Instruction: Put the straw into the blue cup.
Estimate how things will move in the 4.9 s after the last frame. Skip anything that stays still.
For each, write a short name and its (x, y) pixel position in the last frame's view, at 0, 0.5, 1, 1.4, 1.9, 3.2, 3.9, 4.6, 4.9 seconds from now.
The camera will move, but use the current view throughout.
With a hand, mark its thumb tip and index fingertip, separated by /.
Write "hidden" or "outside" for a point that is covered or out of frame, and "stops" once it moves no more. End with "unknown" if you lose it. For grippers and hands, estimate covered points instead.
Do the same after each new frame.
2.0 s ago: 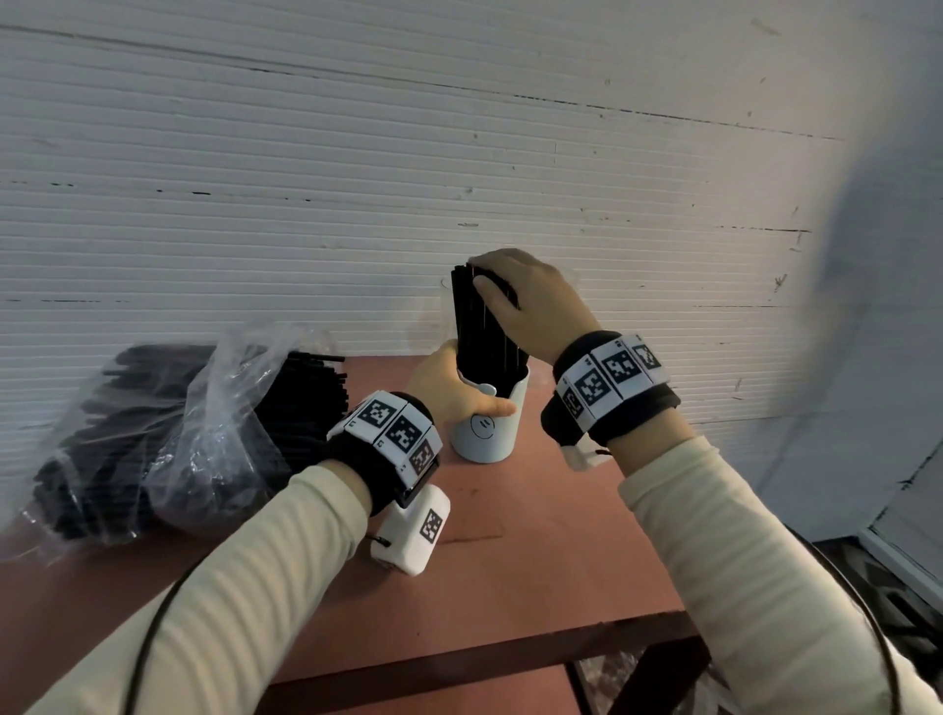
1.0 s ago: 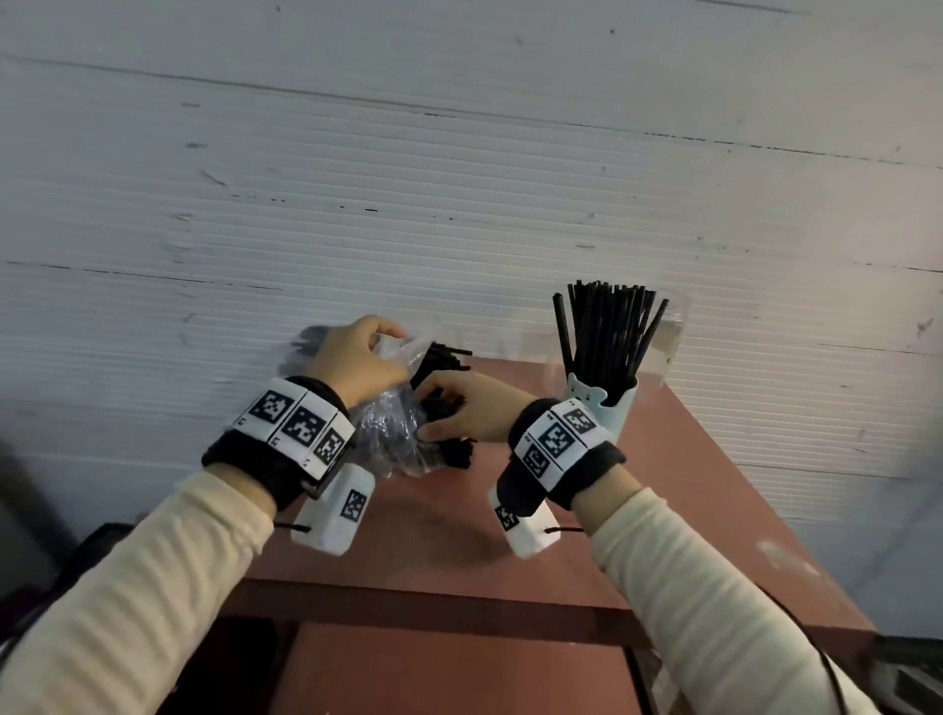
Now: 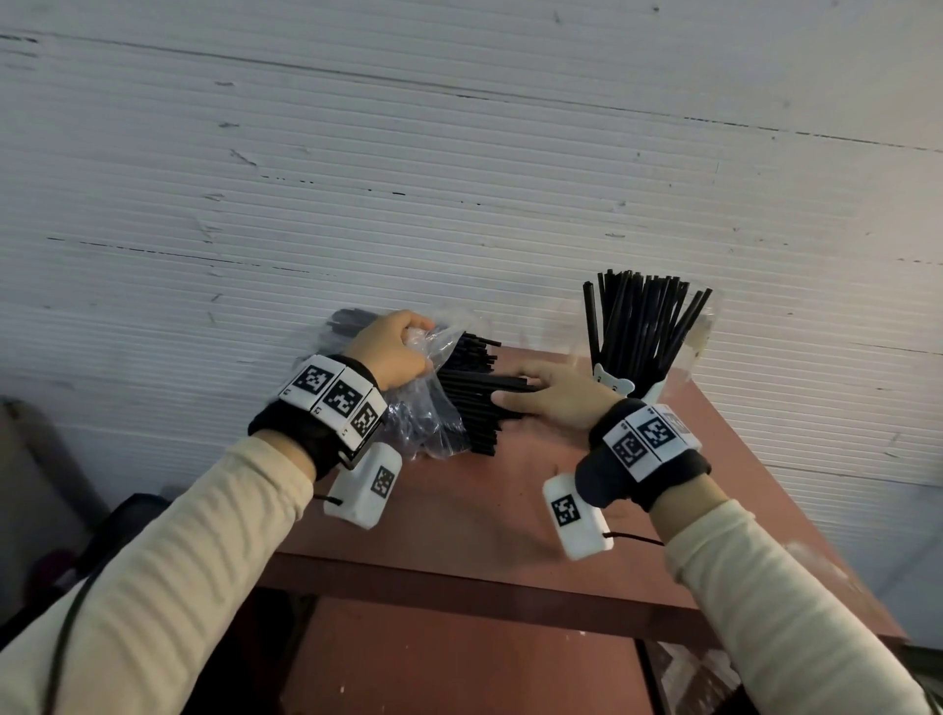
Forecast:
blue bear cup: (625, 394) (625, 394) (625, 394) (625, 394) (625, 394) (625, 394) (630, 404) stops
bundle of black straws: (480, 385) (490, 378) (541, 374) (568, 375) (647, 309) (634, 390) (647, 400) (735, 272) (694, 282)
left hand: (428, 365)/(431, 321) (429, 359)/(431, 317) (533, 423)/(534, 363) (536, 402)/(531, 386) (656, 339)/(641, 338) (669, 387)/(661, 397) (697, 430)/(667, 447) (692, 396)/(590, 316) (658, 413)/(615, 353)
right hand: (495, 399)/(487, 383) (517, 369)/(507, 362) (563, 361)/(548, 353) (595, 365)/(579, 352) (699, 244)/(685, 219) (635, 306)/(641, 294) (628, 364)/(647, 320) (715, 243)/(723, 255) (662, 263)/(681, 278)

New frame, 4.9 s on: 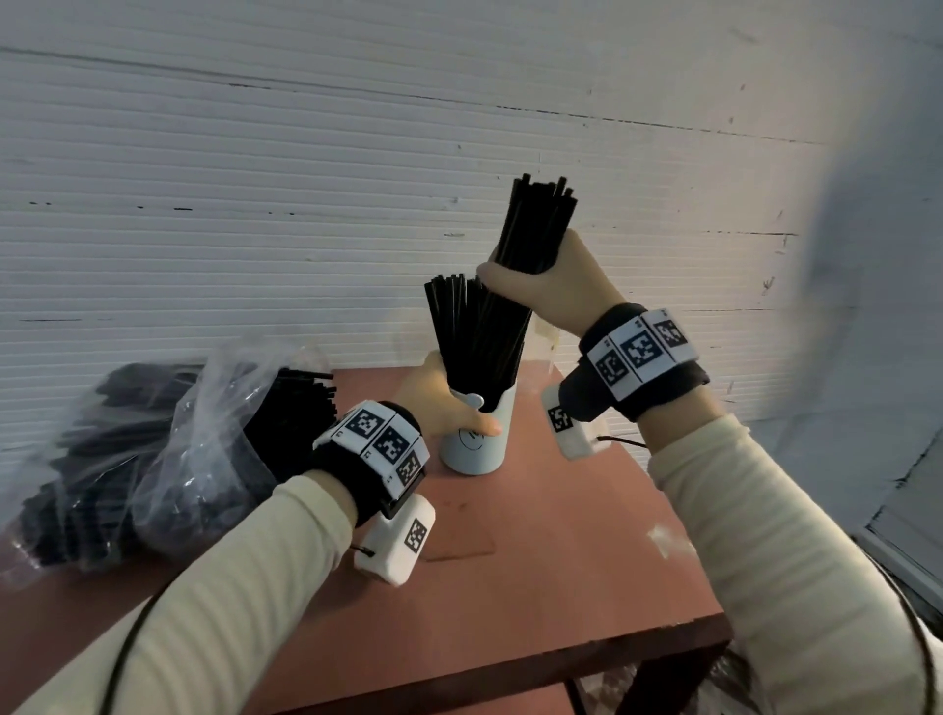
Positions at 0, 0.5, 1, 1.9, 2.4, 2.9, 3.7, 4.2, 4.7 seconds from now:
blue bear cup: (477, 433) (478, 435) (478, 436) (458, 443) stops
plastic bag of black straws: (177, 457) (177, 457) (177, 457) (177, 457) (199, 466) (211, 460) (176, 458) stops
bundle of black straws: (519, 283) (494, 330) hidden hidden hidden hidden hidden hidden hidden
bundle of black straws: hidden hidden hidden hidden (293, 456) (285, 433) (359, 399) (459, 347) (454, 433)
left hand: (510, 427)/(466, 364) (499, 430)/(471, 357) (504, 431)/(469, 366) (274, 360)/(275, 326) (231, 417)/(221, 377) (227, 414)/(217, 374) (366, 452)/(356, 390) (501, 366)/(470, 396) (517, 442)/(488, 483)
right hand: (480, 267)/(507, 280) (458, 303)/(500, 235) (471, 276)/(471, 226) (320, 426)/(316, 408) (282, 492)/(269, 454) (290, 435)/(275, 415) (399, 383)/(378, 369) (455, 257)/(466, 157) (410, 367)/(412, 327)

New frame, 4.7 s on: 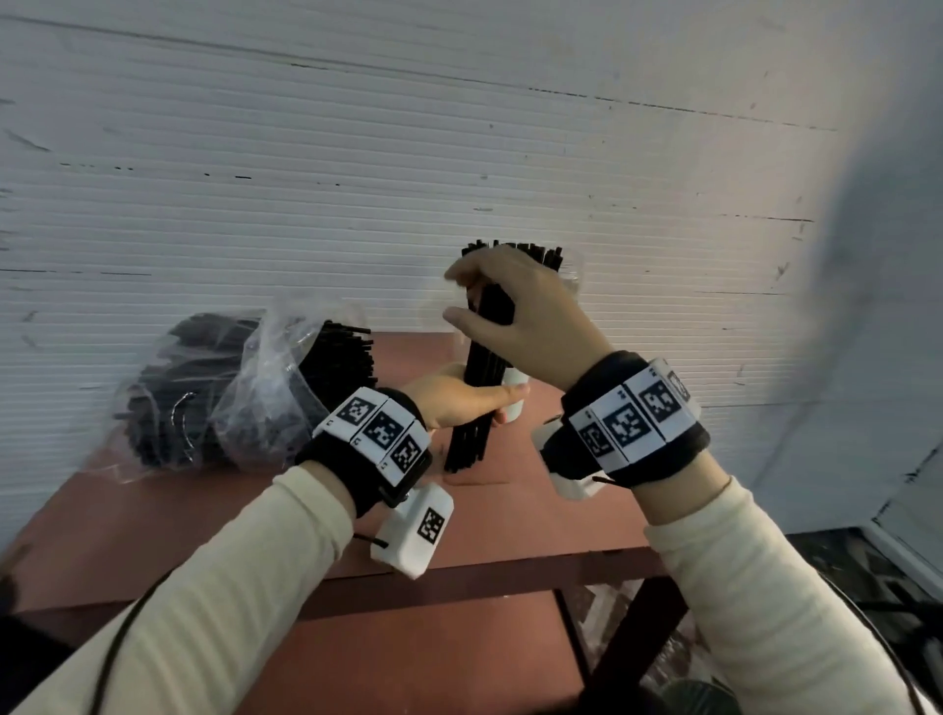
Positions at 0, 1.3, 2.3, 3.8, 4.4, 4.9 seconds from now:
blue bear cup: (507, 392) (502, 383) (498, 383) stops
plastic bag of black straws: (243, 389) (243, 389) (243, 389) (274, 397) stops
bundle of black straws: (482, 372) (559, 250) (513, 294) hidden hidden hidden
bundle of black straws: hidden hidden hidden hidden (333, 362) (352, 359)
left hand: (534, 386)/(508, 420) (529, 374)/(497, 326) (521, 379)/(495, 324) (295, 366)/(290, 323) (287, 359)/(279, 316) (294, 357)/(277, 306)
right hand: (448, 310)/(451, 277) (548, 218)/(559, 234) (509, 237)/(502, 205) (340, 428)/(318, 392) (325, 376)/(310, 362) (373, 349)/(360, 344)

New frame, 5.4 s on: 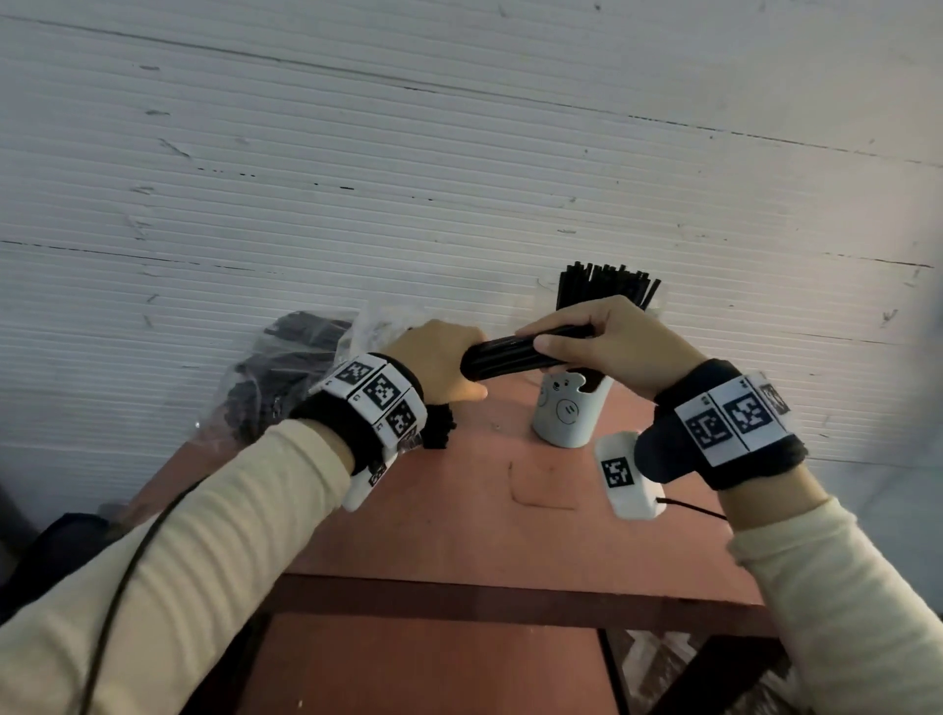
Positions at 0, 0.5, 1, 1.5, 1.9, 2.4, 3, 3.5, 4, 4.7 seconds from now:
bundle of black straws: (498, 357) (554, 355) (548, 380) (643, 322) (674, 276) (648, 293) (620, 303) (612, 305) (604, 324) hidden
left hand: (487, 389)/(478, 368) (610, 365)/(580, 385) (595, 390)/(571, 415) (634, 407)/(589, 358) (604, 400)/(553, 325) (597, 397)/(574, 347) stops
right hand: (539, 342)/(520, 333) (578, 278)/(563, 247) (549, 315)/(578, 240) (617, 300)/(624, 311) (662, 244)/(666, 259) (625, 268)/(629, 278) (579, 286)/(603, 275) (613, 255)/(616, 224) (611, 293)/(614, 251) (596, 259)/(610, 190)

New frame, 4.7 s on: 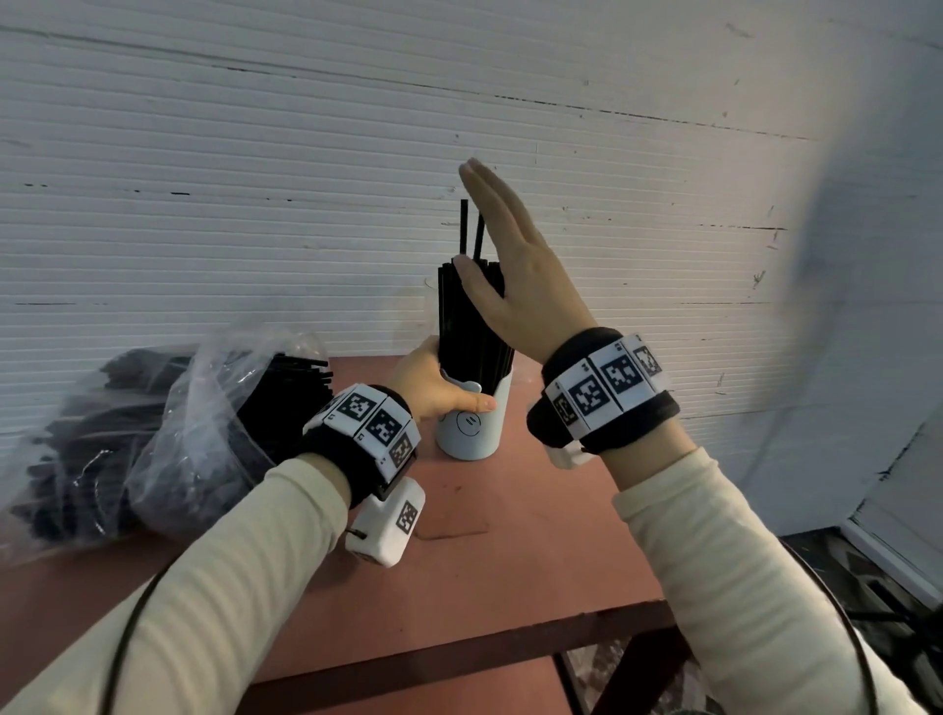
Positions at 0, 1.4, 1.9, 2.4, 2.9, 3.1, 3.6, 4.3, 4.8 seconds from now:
blue bear cup: (473, 419) (452, 432) (451, 431) (450, 431) (451, 433) (452, 431) (449, 433) (382, 378) (370, 365)
plastic bag of black straws: (172, 439) (172, 439) (172, 439) (172, 439) (172, 439) (172, 439) (172, 439) (219, 437) (225, 432)
left hand: (497, 404)/(464, 352) (474, 412)/(433, 358) (470, 412)/(432, 358) (472, 414)/(432, 357) (471, 413)/(431, 358) (473, 411)/(430, 357) (358, 301)/(345, 253) (256, 405)/(262, 356) (261, 398)/(269, 351)
right hand: (463, 255)/(468, 177) (470, 292)/(473, 282) (476, 264)/(482, 226) (465, 290)/(467, 296) (447, 290)/(456, 227) (442, 306)/(451, 258) (447, 379)/(499, 321) (371, 342)/(408, 327) (386, 317)/(431, 300)

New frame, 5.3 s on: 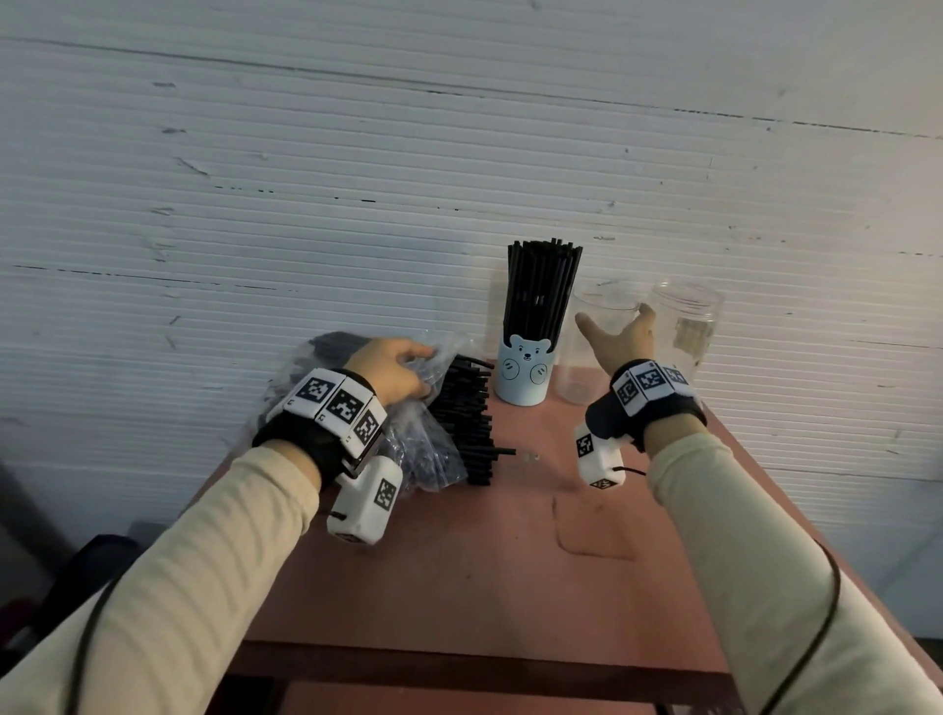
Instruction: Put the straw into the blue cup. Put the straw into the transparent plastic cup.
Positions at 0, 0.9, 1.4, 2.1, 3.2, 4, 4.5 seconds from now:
plastic bag of black straws: (392, 413) (380, 422) (381, 418) (361, 398) (374, 404) (362, 429) (362, 429)
transparent plastic cup: (598, 342) (601, 414) (615, 436) stops
bundle of black straws: hidden hidden hidden (397, 369) (443, 366) (553, 349) (549, 431)
left hand: (428, 394)/(436, 348) (428, 401)/(424, 353) (349, 406)/(401, 366) (344, 340)/(377, 312) (375, 349)/(387, 305) (603, 344)/(584, 363) (600, 478)/(590, 464)
right hand: (579, 312)/(642, 305) (597, 368)/(644, 348) (548, 337)/(563, 297) (386, 383)/(369, 357) (475, 378)/(464, 364) (581, 256)/(578, 170) (535, 357)/(529, 331)

